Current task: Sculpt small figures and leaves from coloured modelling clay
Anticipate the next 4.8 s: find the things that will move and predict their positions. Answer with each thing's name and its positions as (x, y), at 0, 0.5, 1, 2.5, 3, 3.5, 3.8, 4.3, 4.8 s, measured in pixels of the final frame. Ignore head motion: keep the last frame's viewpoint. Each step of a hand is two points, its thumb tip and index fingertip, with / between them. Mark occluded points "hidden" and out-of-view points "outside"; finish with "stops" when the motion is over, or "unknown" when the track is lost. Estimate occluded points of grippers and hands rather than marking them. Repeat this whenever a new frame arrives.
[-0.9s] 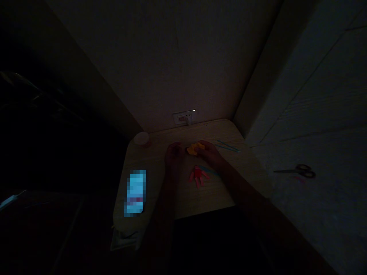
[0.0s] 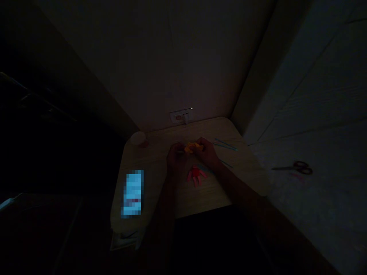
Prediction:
yellow-orange modelling clay: (193, 147) (193, 148) (188, 151) (190, 149) (190, 152) (193, 155) (192, 157) (204, 152) (199, 156)
left hand: (189, 152)/(182, 146) (190, 153)/(188, 148) (187, 151)/(183, 150) (189, 152)/(183, 155) (188, 153)/(184, 143) (194, 157)/(193, 150) (196, 158)/(192, 145) (190, 155)/(190, 150) (170, 143)/(183, 134)
right hand: (191, 146)/(197, 148) (190, 148)/(191, 148) (188, 154)/(188, 148) (188, 152)/(187, 149) (189, 151)/(185, 147) (194, 144)/(188, 152) (188, 151)/(187, 159) (197, 138)/(202, 150) (186, 148)/(178, 140)

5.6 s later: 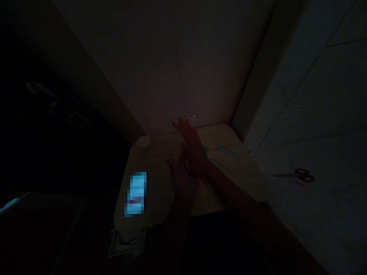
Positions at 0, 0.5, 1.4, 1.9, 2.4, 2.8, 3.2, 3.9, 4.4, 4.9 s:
yellow-orange modelling clay: (188, 166) (185, 167) (177, 170) (181, 171) (183, 160) (178, 158) (187, 161) (183, 154) (190, 157) (184, 162)

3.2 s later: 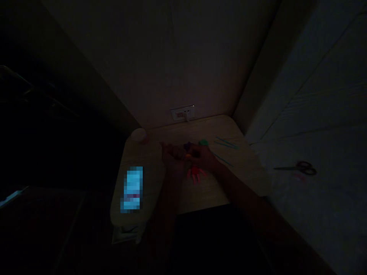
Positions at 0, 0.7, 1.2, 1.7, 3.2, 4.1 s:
yellow-orange modelling clay: (185, 155) (180, 148) (187, 151) (181, 156) (184, 152) hidden
left hand: (159, 140)/(169, 156) (162, 142)/(173, 143) (176, 139)/(176, 143) (159, 147)/(166, 159) (180, 140)/(187, 138) (154, 152)/(167, 133)
right hand: (185, 159)/(189, 157) (188, 149)/(191, 151) (187, 154)/(188, 155) (184, 158)/(190, 163) (186, 150)/(189, 144) (155, 160)/(173, 131)

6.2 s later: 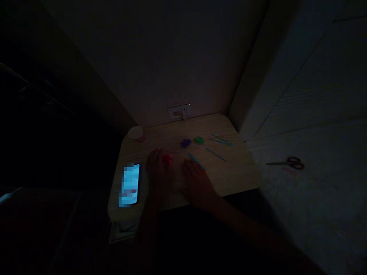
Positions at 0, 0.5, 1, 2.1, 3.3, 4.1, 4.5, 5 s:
yellow-orange modelling clay: (188, 162) (195, 175) (194, 176) hidden hidden hidden (193, 185) (193, 182)
light blue plastic clay knife: (197, 162) (196, 162) (209, 157) stops
left hand: (169, 161)/(165, 150) (190, 178)/(196, 175) (190, 186)/(191, 171) (196, 184)/(194, 163) (199, 187)/(195, 164) (196, 185)/(191, 166) (201, 208)/(190, 183) (197, 199)/(189, 175)
right hand: (180, 187)/(181, 167) (200, 163)/(203, 162) (210, 160)/(209, 153) (180, 192)/(186, 162) (182, 196)/(188, 165) (183, 194)/(190, 164) (189, 218)/(192, 178) (190, 205)/(194, 170)

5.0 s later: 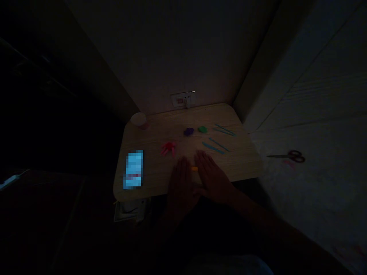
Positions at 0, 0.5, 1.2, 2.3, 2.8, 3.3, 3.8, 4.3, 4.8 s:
yellow-orange modelling clay: (194, 169) (196, 168) hidden (210, 163) (204, 168) (198, 173) (197, 174) (196, 174) (196, 177)
left hand: (198, 185)/(190, 162) (202, 184)/(194, 161) (195, 181)/(191, 161) (194, 175)/(190, 158) (196, 180)/(193, 161) (198, 191)/(196, 171) (197, 180)/(192, 159) (198, 187)/(193, 165) (203, 201)/(193, 175)
right hand: (191, 190)/(195, 157) (192, 185)/(195, 155) (182, 195)/(189, 160) (181, 189)/(190, 158) (184, 195)/(191, 162) (188, 204)/(195, 169) (184, 186)/(192, 156) (186, 195)/(193, 163) (191, 207)/(196, 172)

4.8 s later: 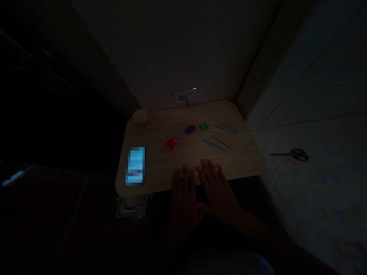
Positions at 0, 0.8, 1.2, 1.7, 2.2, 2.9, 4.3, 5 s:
yellow-orange modelling clay: (197, 173) (196, 172) (199, 172) (215, 167) (211, 158) (215, 159) (218, 162) (222, 171)
left hand: (204, 198)/(194, 172) (200, 195)/(193, 169) (194, 191)/(187, 170) (191, 188)/(189, 169) (192, 175)/(188, 158) (193, 175)/(189, 157) (193, 180)/(190, 161) (197, 191)/(193, 169)
right hand: (192, 204)/(198, 168) (191, 196)/(197, 164) (182, 203)/(190, 167) (181, 199)/(190, 164) (178, 185)/(187, 156) (179, 188)/(189, 157) (183, 192)/(189, 161) (186, 199)/(193, 164)

